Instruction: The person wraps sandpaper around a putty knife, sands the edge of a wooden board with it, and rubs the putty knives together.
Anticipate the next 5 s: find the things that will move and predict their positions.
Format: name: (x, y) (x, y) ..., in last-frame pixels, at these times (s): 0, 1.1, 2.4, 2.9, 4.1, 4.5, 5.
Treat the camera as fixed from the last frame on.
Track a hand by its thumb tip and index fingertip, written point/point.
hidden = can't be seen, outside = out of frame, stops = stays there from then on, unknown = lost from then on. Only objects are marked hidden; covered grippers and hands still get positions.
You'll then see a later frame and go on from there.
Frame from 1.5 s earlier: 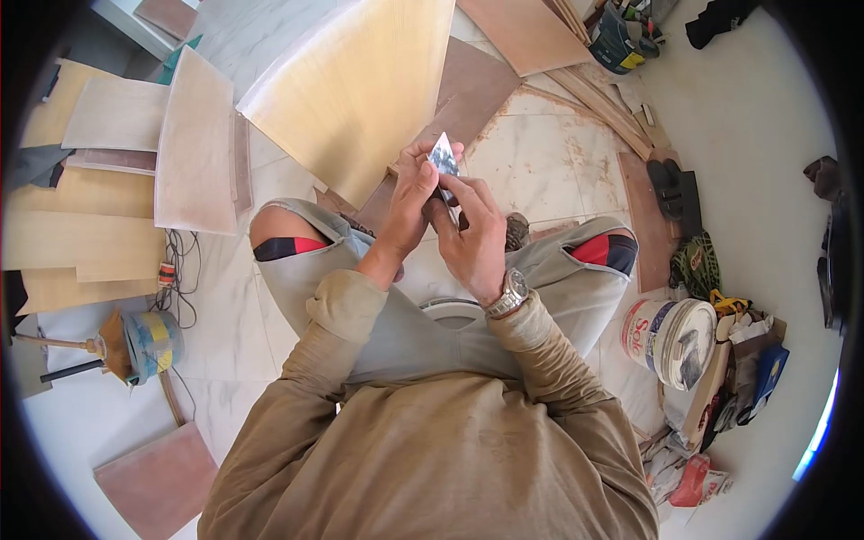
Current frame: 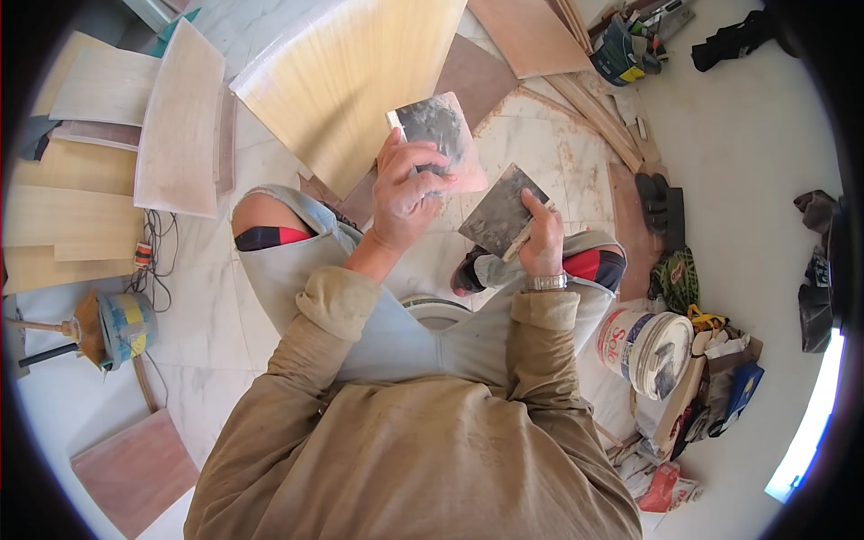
shiny putty knife with pinkish edge: (436, 139) (416, 175) (448, 155) (465, 144) (440, 190) (401, 173) (395, 215)
dark metal putty knife: (504, 212) (409, 215) (490, 217) (486, 190) (494, 159) (426, 141) (414, 197)
small tin can with stirring stick: hidden hidden hidden hidden (597, 411) (597, 411) (571, 405)
left hand: (440, 178)/(449, 185) (426, 213)/(434, 201) (425, 147)/(423, 135) (461, 183)/(459, 173) (449, 159)/(455, 156) (407, 145)/(417, 148) (402, 190)/(404, 193)
right hand: (528, 193)/(520, 191) (423, 236)/(401, 209) (507, 198)/(501, 191) (493, 189)/(493, 174) (524, 197)/(527, 194) (631, 332)/(626, 335) (591, 402)/(577, 424)

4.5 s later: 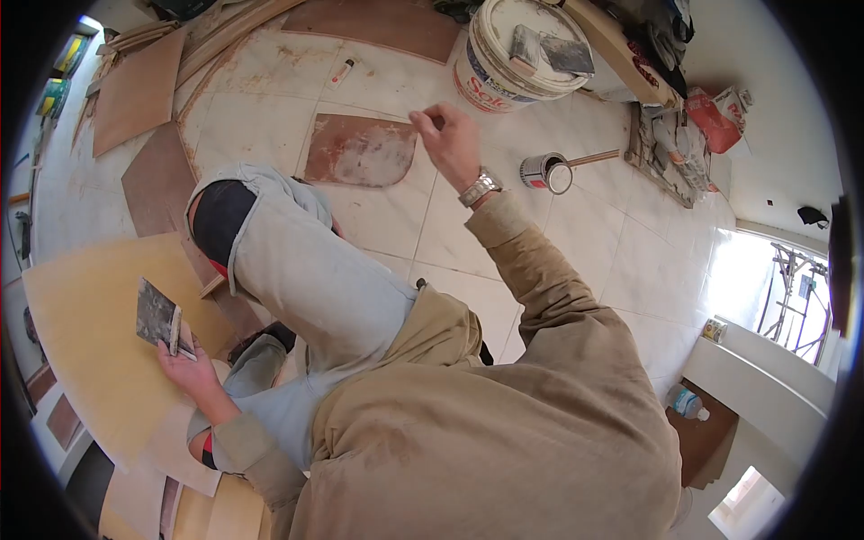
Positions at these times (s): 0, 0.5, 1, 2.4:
shiny putty knife with pinkish edge: (181, 344) (226, 334) (227, 295) hidden
dark metal putty knife: (158, 317) (216, 309) (217, 279) hidden
small tin can with stirring stick: (544, 173) (539, 173) (507, 182) (428, 204)
small round can lid: (559, 177) hidden hidden (464, 184)
left hand: (158, 342)/(165, 323) (205, 324)/(211, 318) (212, 292)/(213, 289) (222, 304)/(217, 296)
right hand: (415, 114)/(423, 119) (545, 153)/(568, 176) (503, 177)/(540, 178) (490, 170)/(473, 180)

